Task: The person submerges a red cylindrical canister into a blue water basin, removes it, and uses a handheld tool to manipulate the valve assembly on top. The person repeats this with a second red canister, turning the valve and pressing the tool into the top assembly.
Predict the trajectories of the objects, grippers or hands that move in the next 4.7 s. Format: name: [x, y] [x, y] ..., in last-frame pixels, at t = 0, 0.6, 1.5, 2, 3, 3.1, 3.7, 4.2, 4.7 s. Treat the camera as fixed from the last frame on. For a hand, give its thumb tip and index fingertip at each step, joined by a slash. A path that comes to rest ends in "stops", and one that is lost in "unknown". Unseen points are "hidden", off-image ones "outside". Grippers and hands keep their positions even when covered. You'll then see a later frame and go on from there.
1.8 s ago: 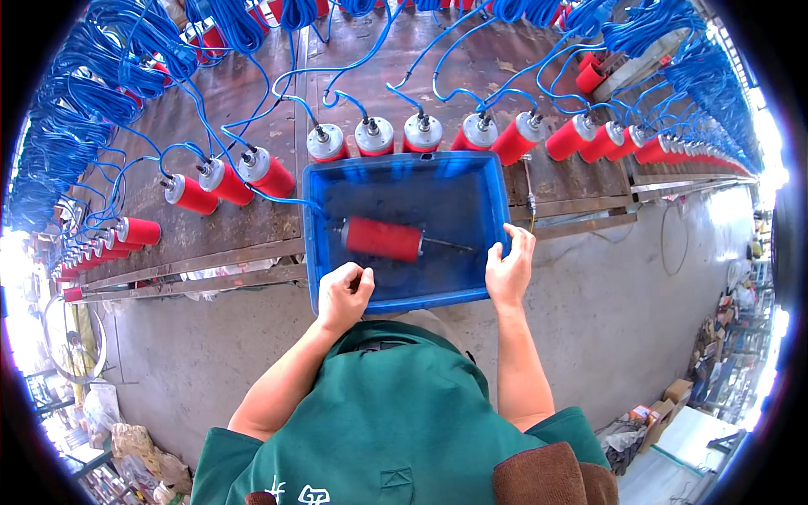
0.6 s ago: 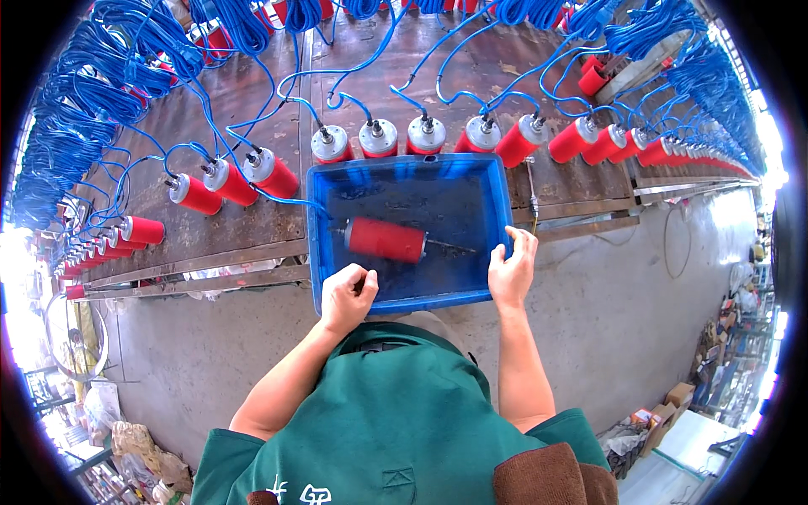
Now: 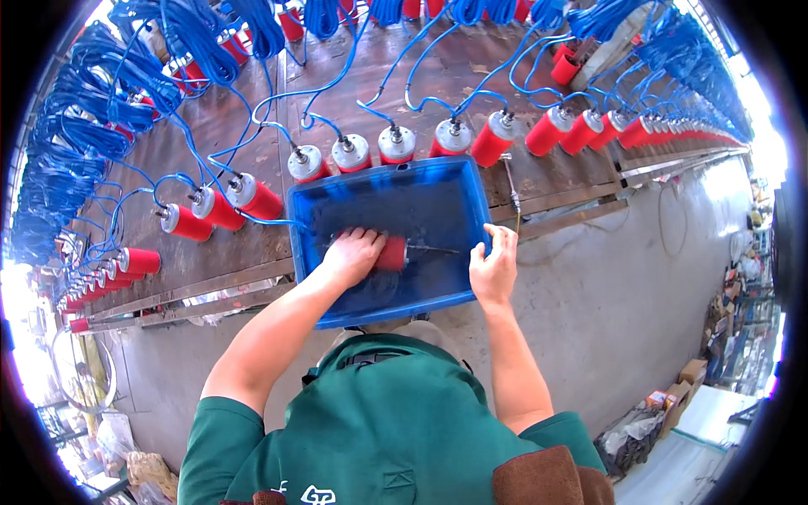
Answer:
red cylindrical canister with blue cable: [374, 251] [368, 249] [303, 272] stops
metal T-handle rod tool: [436, 249] [433, 249] [367, 243] [361, 244] [366, 244] [363, 244] [354, 251] stops
left hand: [368, 262]/[384, 232] [355, 271]/[391, 228] [301, 294]/[319, 245] [304, 293]/[320, 242] [303, 294]/[319, 242] [302, 295]/[317, 242] [305, 292]/[326, 244] stops
right hand: [483, 244]/[489, 226] [476, 243]/[485, 225] [374, 250]/[379, 235] [378, 256]/[363, 239] [383, 235]/[370, 237] [379, 249]/[367, 245] [355, 260]/[363, 253] [354, 261]/[365, 253] [353, 258]/[357, 243]

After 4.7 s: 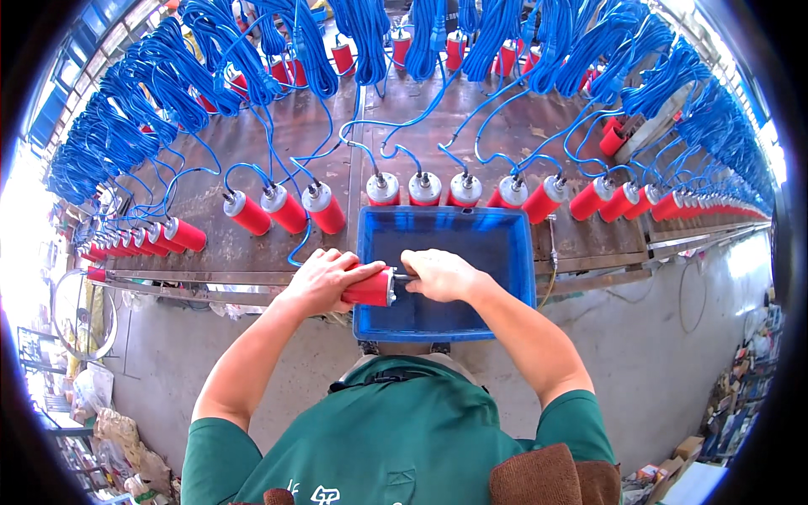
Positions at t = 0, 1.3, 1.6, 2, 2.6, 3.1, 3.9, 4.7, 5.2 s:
red cylindrical canister with blue cable: [357, 285] [344, 294] [298, 319] [219, 254] [218, 232] [217, 234] [206, 233] stops
red cylindrical canister with blue cable: [247, 213] [247, 213] [247, 213] [247, 213] [247, 213] [247, 213] [246, 230] [346, 289] [349, 285]
metal T-handle rod tool: [405, 276] [428, 258] [269, 179] [215, 198] [285, 228] [392, 257] [431, 312] [451, 301] [420, 282]
left hand: [349, 303]/[384, 263] [350, 300]/[328, 265] [311, 334]/[300, 286] [226, 249]/[203, 233] [224, 221]/[205, 214] [224, 225]/[202, 215] [258, 230]/[236, 219] [310, 276]/[321, 276] [311, 268]/[328, 268]
right hand: [407, 281]/[412, 269] [398, 256]/[402, 249] [252, 209]/[256, 207] [198, 221]/[203, 212] [279, 238]/[263, 221] [378, 263]/[376, 262] [432, 326]/[433, 314] [468, 311]/[464, 299] [434, 287]/[431, 275]

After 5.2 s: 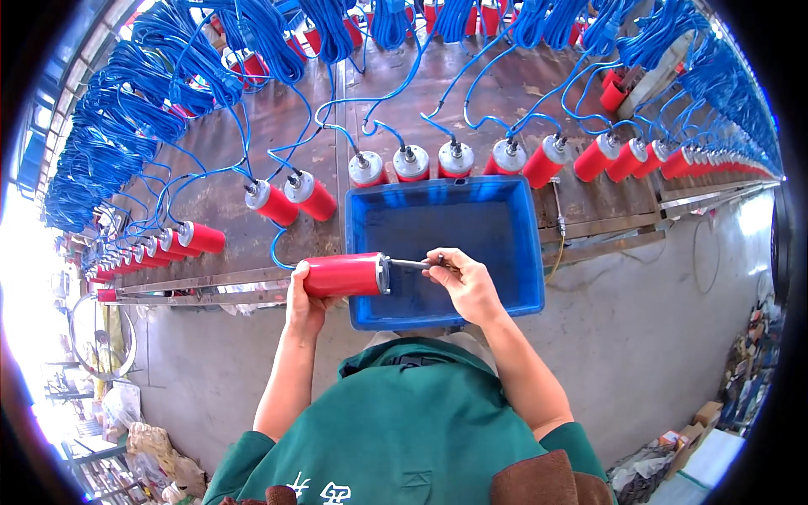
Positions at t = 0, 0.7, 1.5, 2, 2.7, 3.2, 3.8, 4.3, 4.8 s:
right hand: [432, 268]/[428, 256] [430, 251]/[433, 247] [444, 249]/[445, 271] [446, 246]/[446, 272] [441, 259]/[441, 247] [434, 251]/[432, 256] [435, 267]/[436, 248] [427, 274]/[433, 252] [428, 278]/[429, 236]

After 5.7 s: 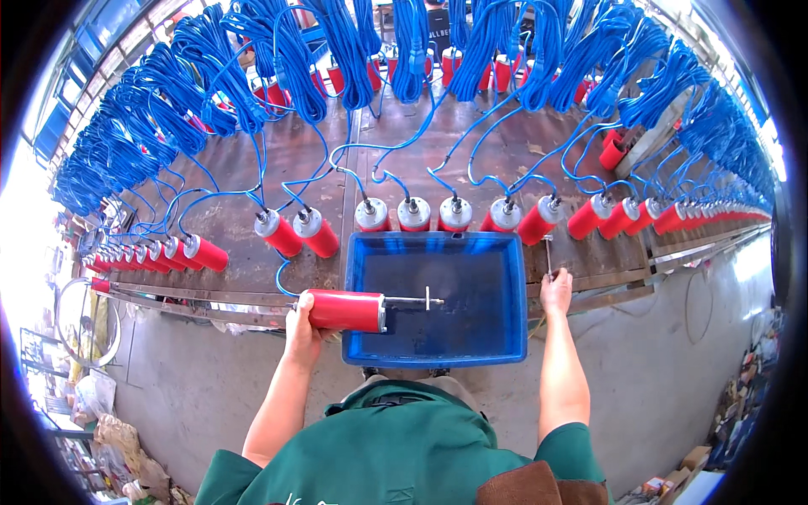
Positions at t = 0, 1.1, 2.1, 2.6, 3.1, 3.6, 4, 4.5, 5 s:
red cylindrical canister with blue cable: [343, 311] [341, 312] [342, 309] [344, 308] [366, 310] [422, 305] [407, 303] stops
metal T-handle rod tool: [414, 300] [412, 301] [410, 295] [410, 291] [447, 296] [477, 300] [466, 310] [470, 318] [470, 318]
metal air chuck with hose: [549, 259] [554, 300] [449, 329] [447, 328] [551, 299] [569, 308] [549, 266] [542, 268] [541, 269]
left hand: [307, 294]/[327, 296] [305, 294]/[326, 298] [306, 293]/[324, 295] [308, 295]/[325, 296] [366, 305]/[339, 289] [405, 287]/[396, 289] [383, 304]/[380, 298] [396, 328]/[395, 316] [395, 350]/[395, 345]
right hand: [546, 273]/[555, 272] [556, 292]/[559, 273] [450, 284]/[442, 288] [448, 282]/[441, 285] [542, 303]/[536, 330] [563, 327]/[563, 320] [551, 289]/[554, 267] [543, 293]/[546, 277] [517, 322]/[528, 308]

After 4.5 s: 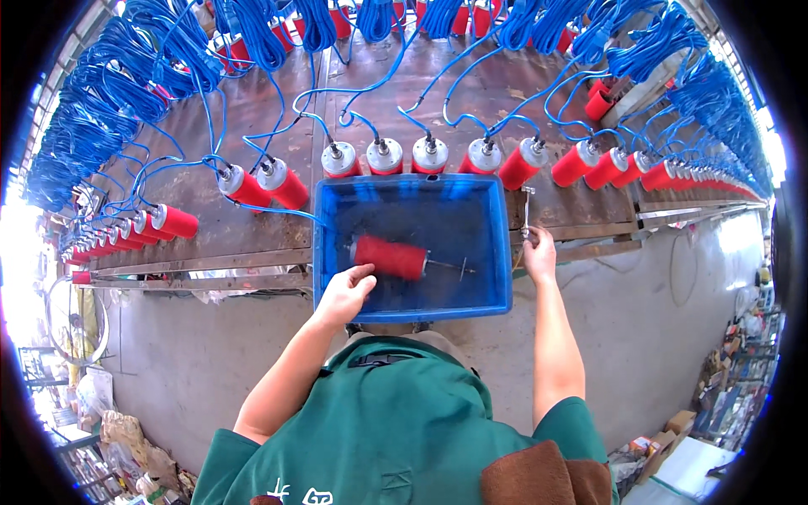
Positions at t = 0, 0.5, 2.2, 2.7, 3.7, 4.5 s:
red cylindrical canister with blue cable: [389, 258] [389, 258] [389, 258] [389, 258] [391, 258] [344, 253]
metal T-handle rod tool: [452, 266] [452, 266] [452, 266] [452, 266] [448, 265] [408, 258]
left hand: [374, 280]/[373, 267] [373, 303]/[373, 298] [379, 301]/[374, 302] [376, 299]/[373, 299] [382, 271]/[410, 240] [323, 273]/[371, 236]
right hand: [528, 242]/[531, 226] [502, 271]/[513, 256] [501, 276]/[512, 255] [501, 276]/[511, 254] [494, 273]/[506, 253] [418, 268]/[431, 261]

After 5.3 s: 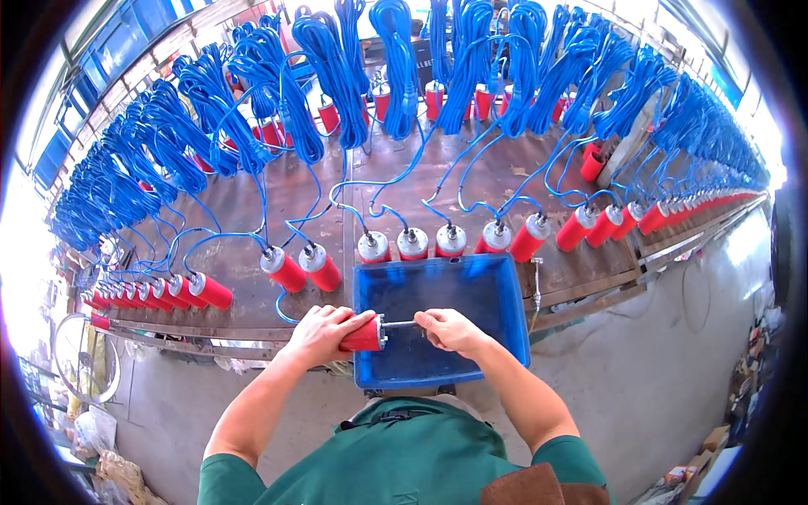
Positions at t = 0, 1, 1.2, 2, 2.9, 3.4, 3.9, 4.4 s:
red cylindrical canister with blue cable: [352, 332] [356, 332] [356, 331] [360, 334] [361, 335] [366, 334] [353, 334] [247, 302]
metal T-handle rod tool: [407, 323] [412, 324] [410, 324] [404, 326] [408, 326] [406, 333] [403, 338] [477, 336]
left hand: [347, 352]/[373, 313] [351, 357]/[379, 313] [353, 357]/[378, 312] [354, 354]/[383, 311] [355, 353]/[386, 313] [360, 356]/[377, 312] [331, 325]/[338, 317] [253, 295]/[229, 287]
right hand: [413, 321]/[419, 338] [421, 330]/[420, 320] [425, 329]/[416, 317] [404, 330]/[409, 322] [413, 336]/[414, 319] [382, 349]/[390, 313] [375, 358]/[388, 317] [442, 339]/[451, 319]

